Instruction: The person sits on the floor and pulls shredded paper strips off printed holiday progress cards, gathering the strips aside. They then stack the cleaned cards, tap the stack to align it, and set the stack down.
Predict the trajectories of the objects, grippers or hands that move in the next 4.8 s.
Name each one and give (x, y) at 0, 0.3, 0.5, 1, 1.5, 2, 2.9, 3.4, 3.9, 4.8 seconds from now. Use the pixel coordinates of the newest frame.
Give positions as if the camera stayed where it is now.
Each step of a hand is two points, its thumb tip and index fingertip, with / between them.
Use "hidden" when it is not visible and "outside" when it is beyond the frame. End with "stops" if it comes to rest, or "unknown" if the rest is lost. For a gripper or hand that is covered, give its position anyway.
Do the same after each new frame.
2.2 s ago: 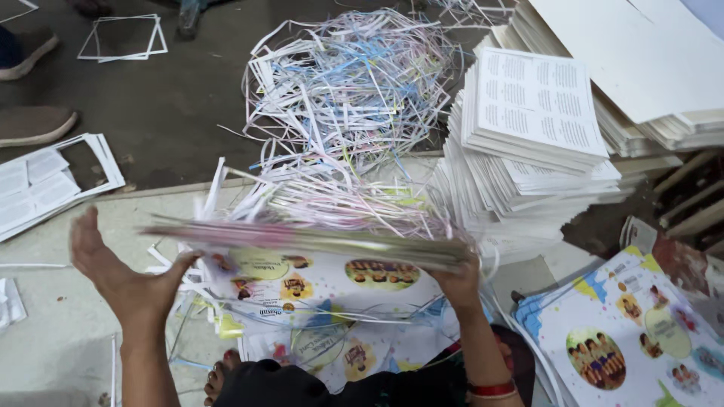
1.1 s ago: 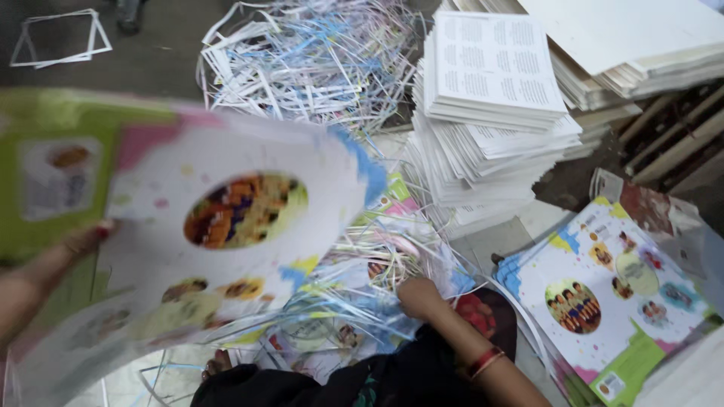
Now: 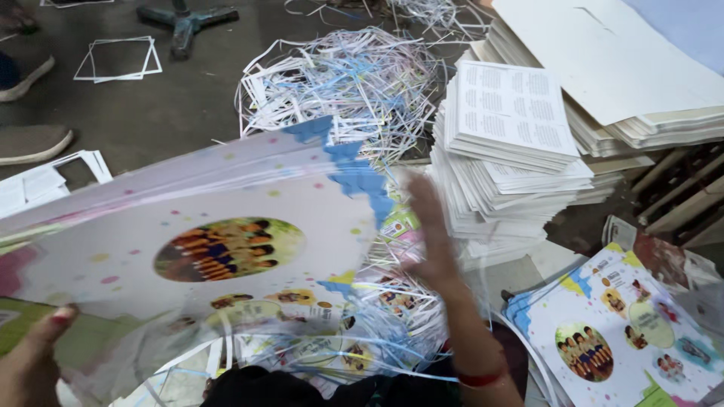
stack of colorful printed progress cards: (192, 249) (190, 277) (201, 202) (274, 244) (350, 187) (299, 229) (230, 231) (204, 227) (267, 240) (528, 237)
bunch of shredded paper strips: (385, 300) (385, 300) (385, 300) (385, 300) (385, 300) (385, 300) (395, 295) (312, 279) stops
left hand: (66, 312)/(69, 291) (71, 341)/(52, 324) (39, 293)/outside (196, 292)/(179, 267) (239, 238)/(218, 212) (207, 247)/(197, 238) (136, 258)/(119, 233) (116, 262)/(89, 242) (166, 258)/(133, 232) (348, 246)/(356, 230)
right hand: (396, 258)/(420, 204) (312, 257)/(327, 222) (345, 222)/(350, 216) (375, 247)/(389, 221) (397, 217)/(412, 193) (367, 276)/(374, 256) (387, 290)/(390, 282) (409, 307)/(421, 234) (364, 252)/(375, 230) (602, 292)/(604, 267)

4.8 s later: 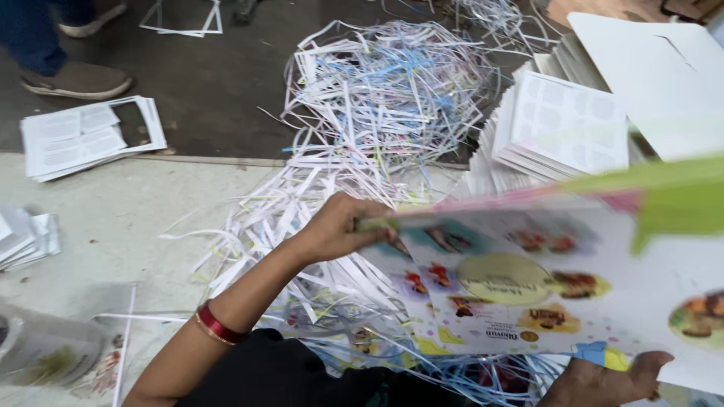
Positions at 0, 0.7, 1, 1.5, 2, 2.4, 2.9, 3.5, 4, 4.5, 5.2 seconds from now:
stack of colorful printed progress cards: (566, 271) (589, 357) (595, 353) (571, 307) (541, 280) (423, 181) (369, 206) (196, 191) (71, 214) (104, 176) (406, 217)
left hand: (382, 243)/(392, 229) (389, 263)/(405, 191) (495, 325)/(516, 309) (206, 176)/(185, 150) (416, 233)/(415, 152) (303, 203)/(299, 182) (297, 236)/(297, 221) (168, 268)/(174, 239) outside (63, 298)/(15, 270) (301, 234)/(300, 217)
right hand: (632, 342)/(637, 317) (620, 403)/(618, 370) (595, 379)/(603, 357) (582, 362)/(608, 350) (557, 345)/(590, 332) (491, 256)/(528, 245) (415, 244)/(432, 234) (381, 211)/(406, 170) (471, 229)/(484, 196) (311, 157)/(326, 4) (467, 241)/(465, 225)

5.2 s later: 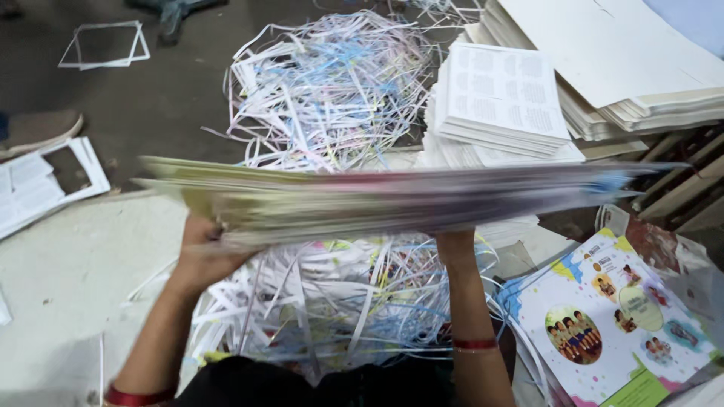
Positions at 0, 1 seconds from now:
stack of colorful printed progress cards: (373, 203) (332, 207)
right hand: (438, 215)/(434, 200) (398, 243)/(414, 231)

